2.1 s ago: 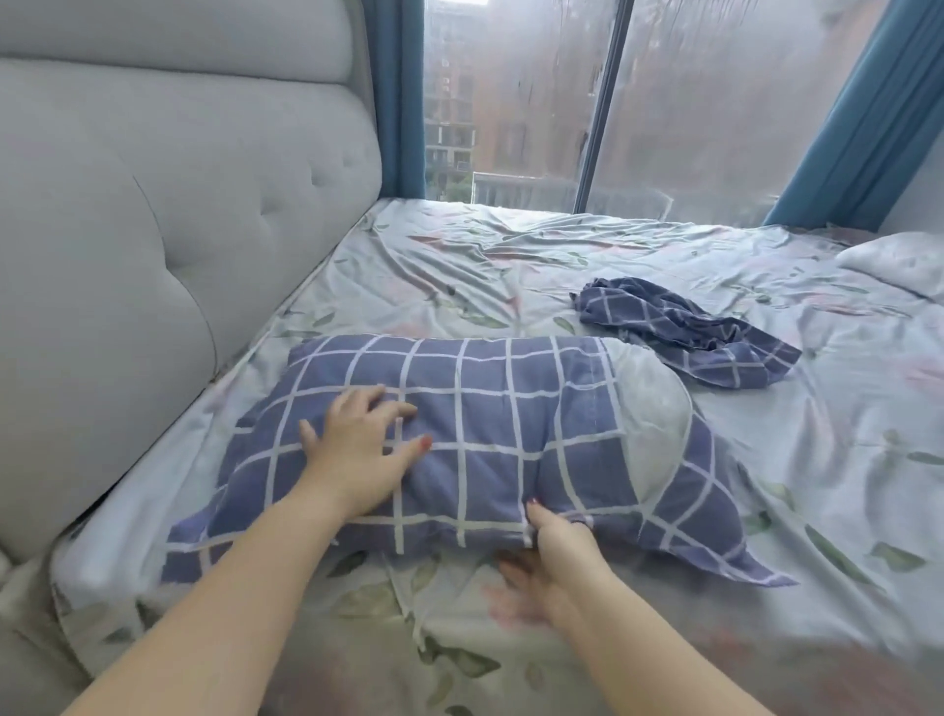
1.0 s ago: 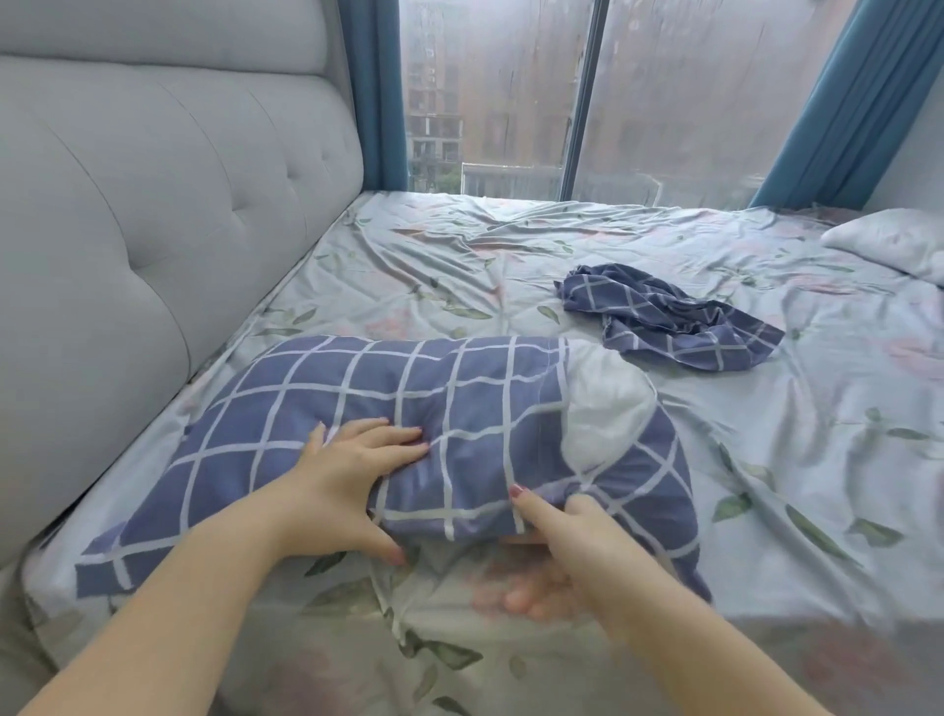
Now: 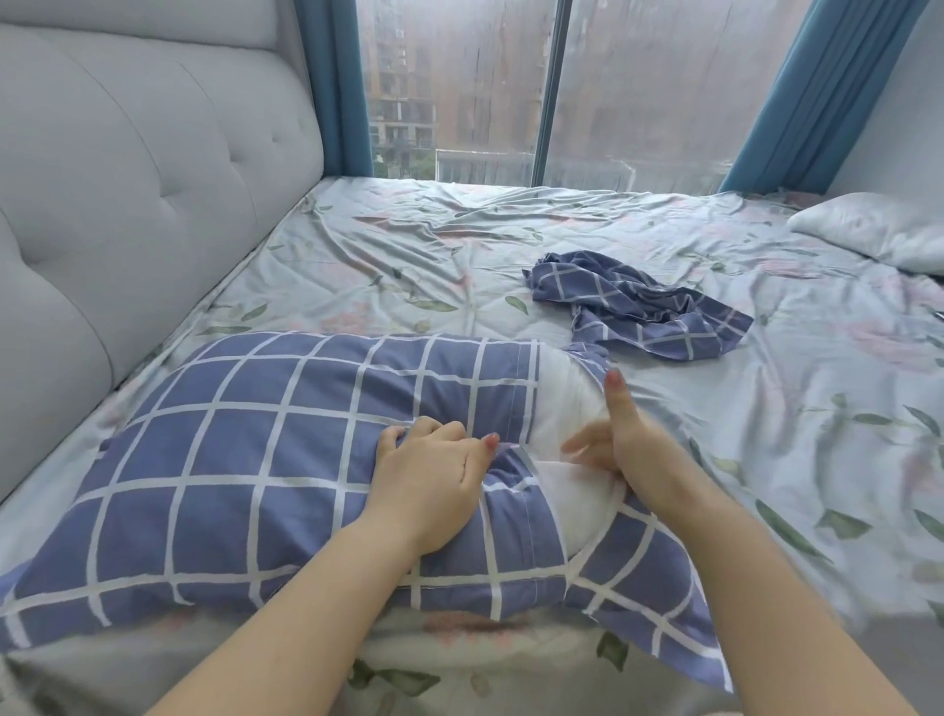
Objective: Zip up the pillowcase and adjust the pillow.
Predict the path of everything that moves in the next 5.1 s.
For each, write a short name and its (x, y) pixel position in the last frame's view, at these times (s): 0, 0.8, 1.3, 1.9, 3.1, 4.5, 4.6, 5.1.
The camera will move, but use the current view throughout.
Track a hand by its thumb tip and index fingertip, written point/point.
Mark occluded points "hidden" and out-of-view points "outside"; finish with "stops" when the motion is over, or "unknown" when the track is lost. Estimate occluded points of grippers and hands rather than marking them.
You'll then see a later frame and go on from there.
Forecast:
left hand: (486, 431)/(486, 472) (530, 475)/(521, 525) (524, 473)/(522, 521) (502, 438)/(531, 502) (512, 423)/(522, 414) (510, 427)/(515, 440) (507, 433)/(510, 448) (509, 439)/(520, 444)
right hand: (616, 363)/(563, 450) (559, 404)/(547, 518) (546, 428)/(537, 530) (555, 443)/(540, 512) (551, 428)/(541, 421) (533, 387)/(526, 398) (530, 402)/(522, 409) (535, 423)/(533, 396)

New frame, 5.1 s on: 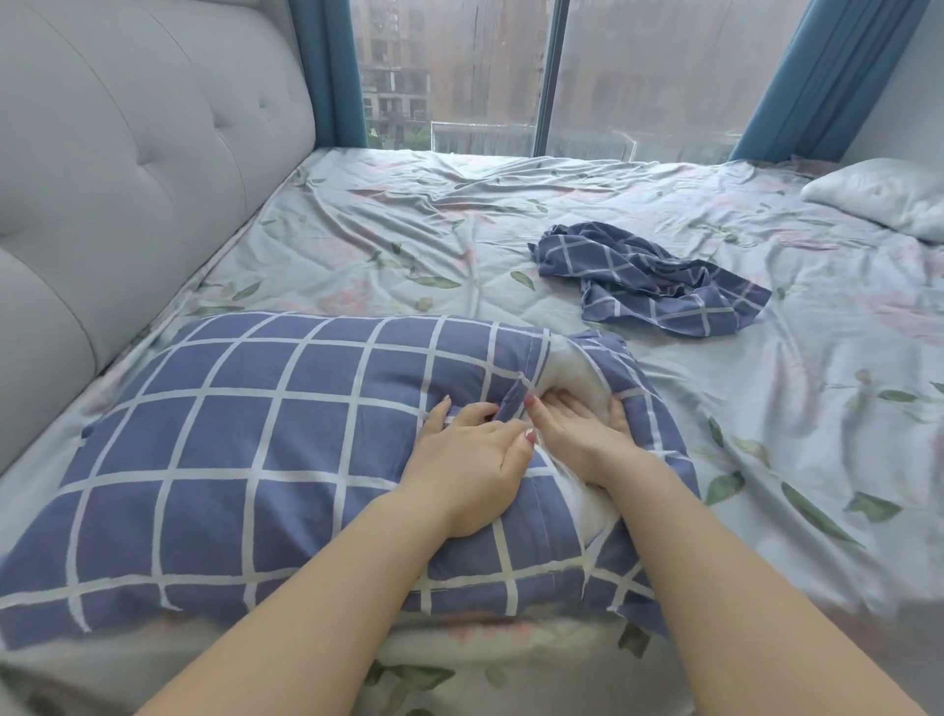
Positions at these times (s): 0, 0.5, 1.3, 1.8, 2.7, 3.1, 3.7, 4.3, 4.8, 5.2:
pillow in blue checked pillowcase: (361, 461) (356, 459) (362, 467) (365, 460) (355, 455) (408, 415) (483, 410) (476, 403) (470, 408) (444, 410)
left hand: (524, 424)/(534, 428) (527, 446)/(545, 443) (572, 410)/(533, 461) (553, 398)/(538, 389) (530, 343)/(518, 376) (571, 220)/(599, 247) (390, 352)/(361, 371) (455, 379)/(430, 416) (378, 345)/(392, 336) (412, 407)/(392, 433)
right hand: (548, 405)/(545, 377) (557, 360)/(561, 407) (619, 487)/(583, 474) (625, 391)/(647, 408) (529, 361)/(528, 388) (716, 305)/(649, 292) (591, 420)/(591, 429) (574, 372)/(578, 430) (508, 438)/(452, 530) (476, 404)/(454, 447)

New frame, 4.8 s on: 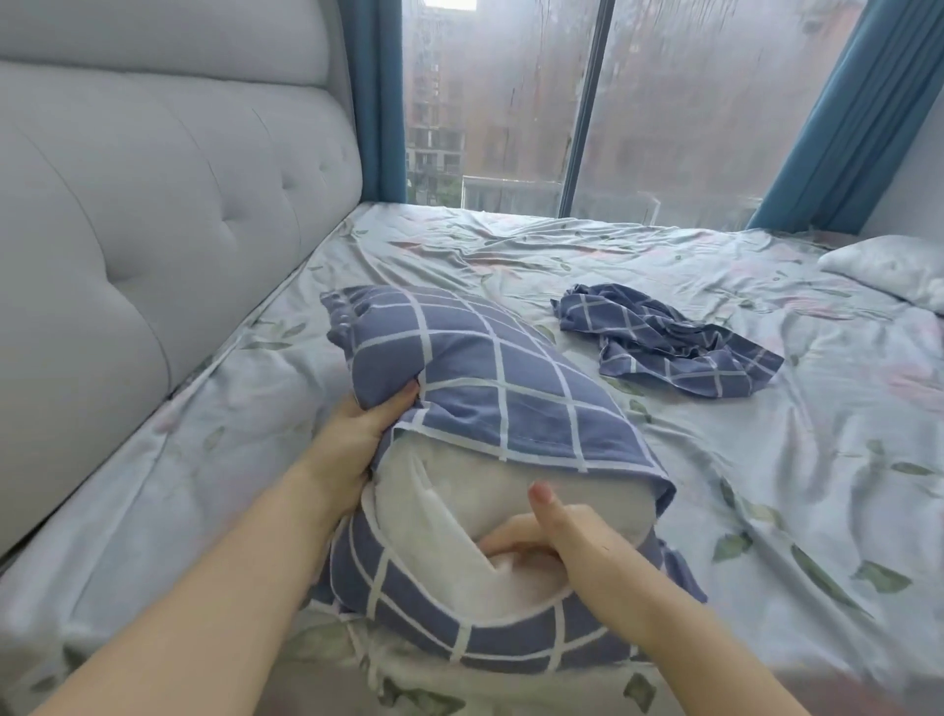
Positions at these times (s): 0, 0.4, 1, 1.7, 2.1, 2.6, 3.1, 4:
pillow in blue checked pillowcase: (494, 450) (473, 451) (469, 442) (471, 441) (480, 441) (477, 437) (481, 460) (496, 458)
left hand: (418, 390)/(429, 382) (446, 446)/(427, 467) (465, 505)/(410, 562) (460, 440)/(436, 460) (433, 419)/(407, 442) (431, 433)/(431, 450) (477, 475)/(474, 480) (562, 467)/(564, 564)
right hand: (528, 479)/(473, 560) (503, 447)/(478, 485) (501, 419)/(445, 498) (537, 396)/(493, 456) (560, 460)/(582, 491) (540, 449)/(549, 462) (582, 453)/(577, 465) (610, 458)/(576, 550)

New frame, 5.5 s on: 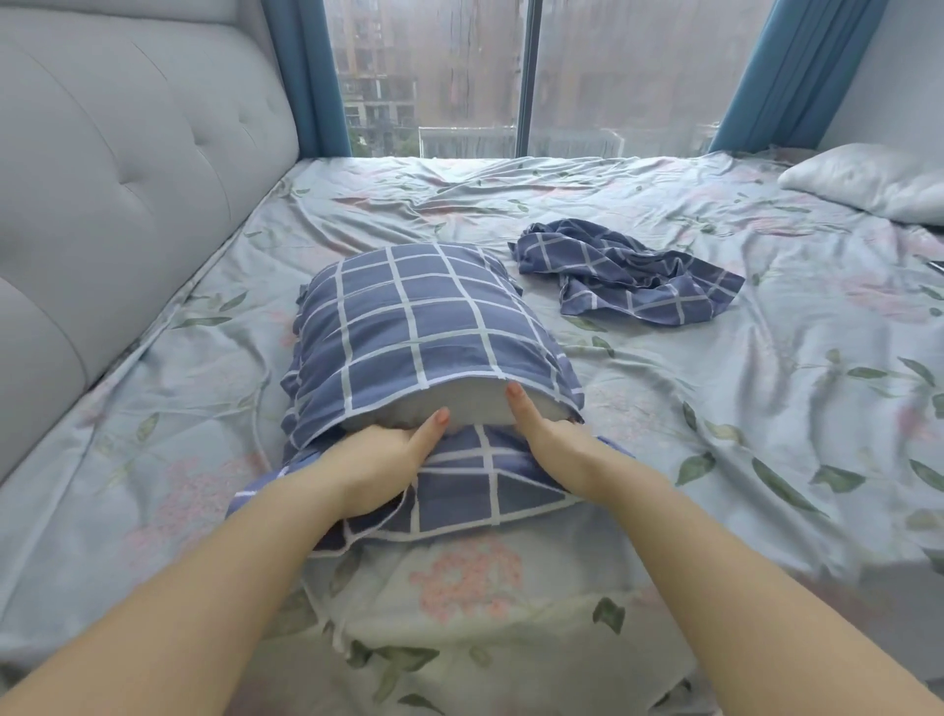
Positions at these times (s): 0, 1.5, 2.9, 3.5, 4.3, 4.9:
pillow in blue checked pillowcase: (428, 381) (421, 412) (392, 380) (401, 393) (384, 433) (384, 446)
left hand: (444, 411)/(447, 429) (444, 500)/(432, 549) (357, 387)/(386, 467) (419, 358)/(404, 392) (403, 445)/(356, 462) (381, 420)/(336, 463)
right hand: (504, 384)/(509, 426) (445, 411)/(433, 429) (374, 370)/(394, 354) (540, 388)/(536, 460) (414, 463)/(441, 461) (451, 416)/(421, 470)

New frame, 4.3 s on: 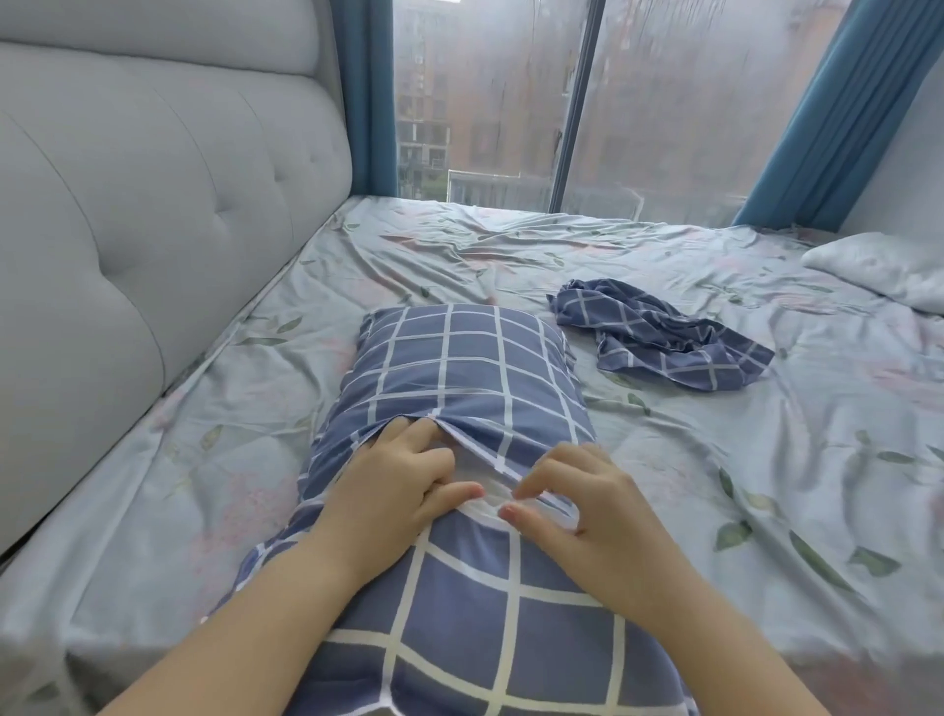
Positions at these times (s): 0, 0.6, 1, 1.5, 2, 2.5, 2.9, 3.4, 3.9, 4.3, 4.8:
pillow in blue checked pillowcase: (465, 472) (465, 485) (458, 486) (473, 485) (473, 490) (476, 479) (473, 500) (464, 511) (474, 509) stops
left hand: (480, 486)/(430, 496) (474, 462)/(425, 496) (488, 483)/(440, 503) (455, 439)/(425, 467) (467, 445)/(408, 461) (457, 460)/(401, 476) (456, 538)/(425, 523) (439, 528)/(423, 530) (446, 510)/(434, 513) (545, 555)/(564, 540) (623, 592)/(585, 587)
right hand: (504, 505)/(514, 505) (531, 463)/(485, 510) (558, 489)/(571, 466) (550, 519)/(592, 543) (484, 518)/(484, 483) (478, 548)/(491, 556) (493, 558)/(487, 565) (566, 567)/(567, 558) (599, 618)/(630, 611) (624, 578)/(635, 593) (630, 547)/(642, 570)

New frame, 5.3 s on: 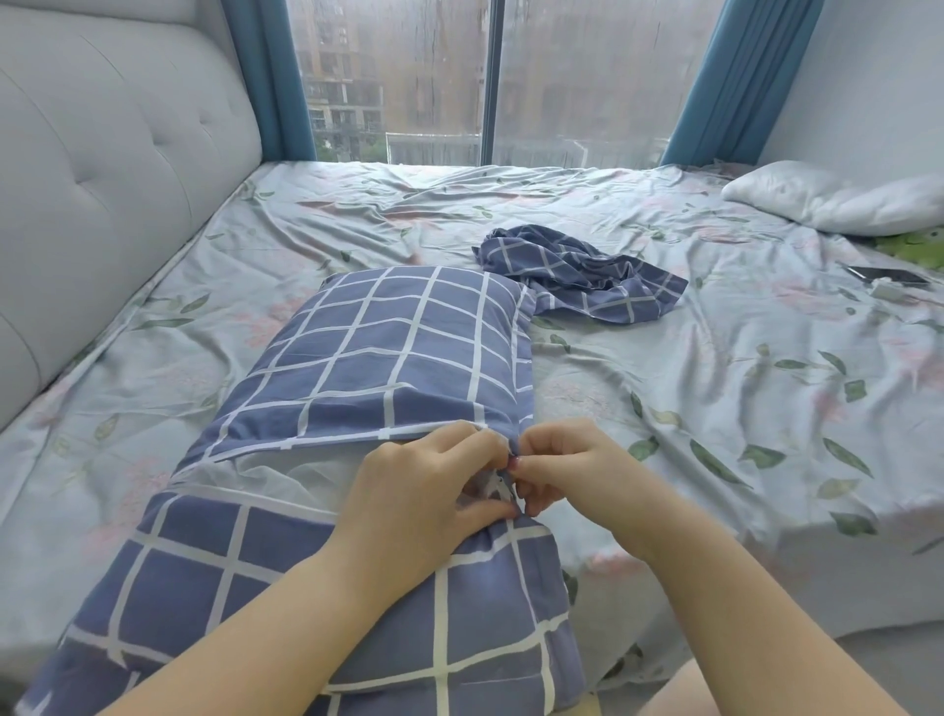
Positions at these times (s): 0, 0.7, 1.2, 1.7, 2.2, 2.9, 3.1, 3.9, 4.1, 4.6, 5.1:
pillow in blue checked pillowcase: (366, 455) (360, 455) (364, 452) (361, 461) (362, 457) (344, 460) (347, 460) (344, 459) (344, 459) (348, 451) (332, 450)
left hand: (527, 505)/(505, 466) (482, 448)/(474, 458) (434, 415)/(423, 438) (407, 423)/(398, 445) (397, 431)/(393, 453) (397, 432)/(393, 451) (406, 438)/(399, 457) (357, 428)/(352, 453) (354, 427)/(347, 453) (291, 402)/(284, 434) (266, 404)/(264, 434)
right hand: (507, 465)/(520, 485) (484, 483)/(501, 480) (483, 473)/(501, 476) (456, 462)/(467, 430) (448, 409)/(454, 440) (418, 471)/(422, 437) (414, 468)/(427, 443) (377, 472)/(382, 442) (364, 451)/(371, 444) (391, 443)/(403, 451) (310, 471)/(313, 420)

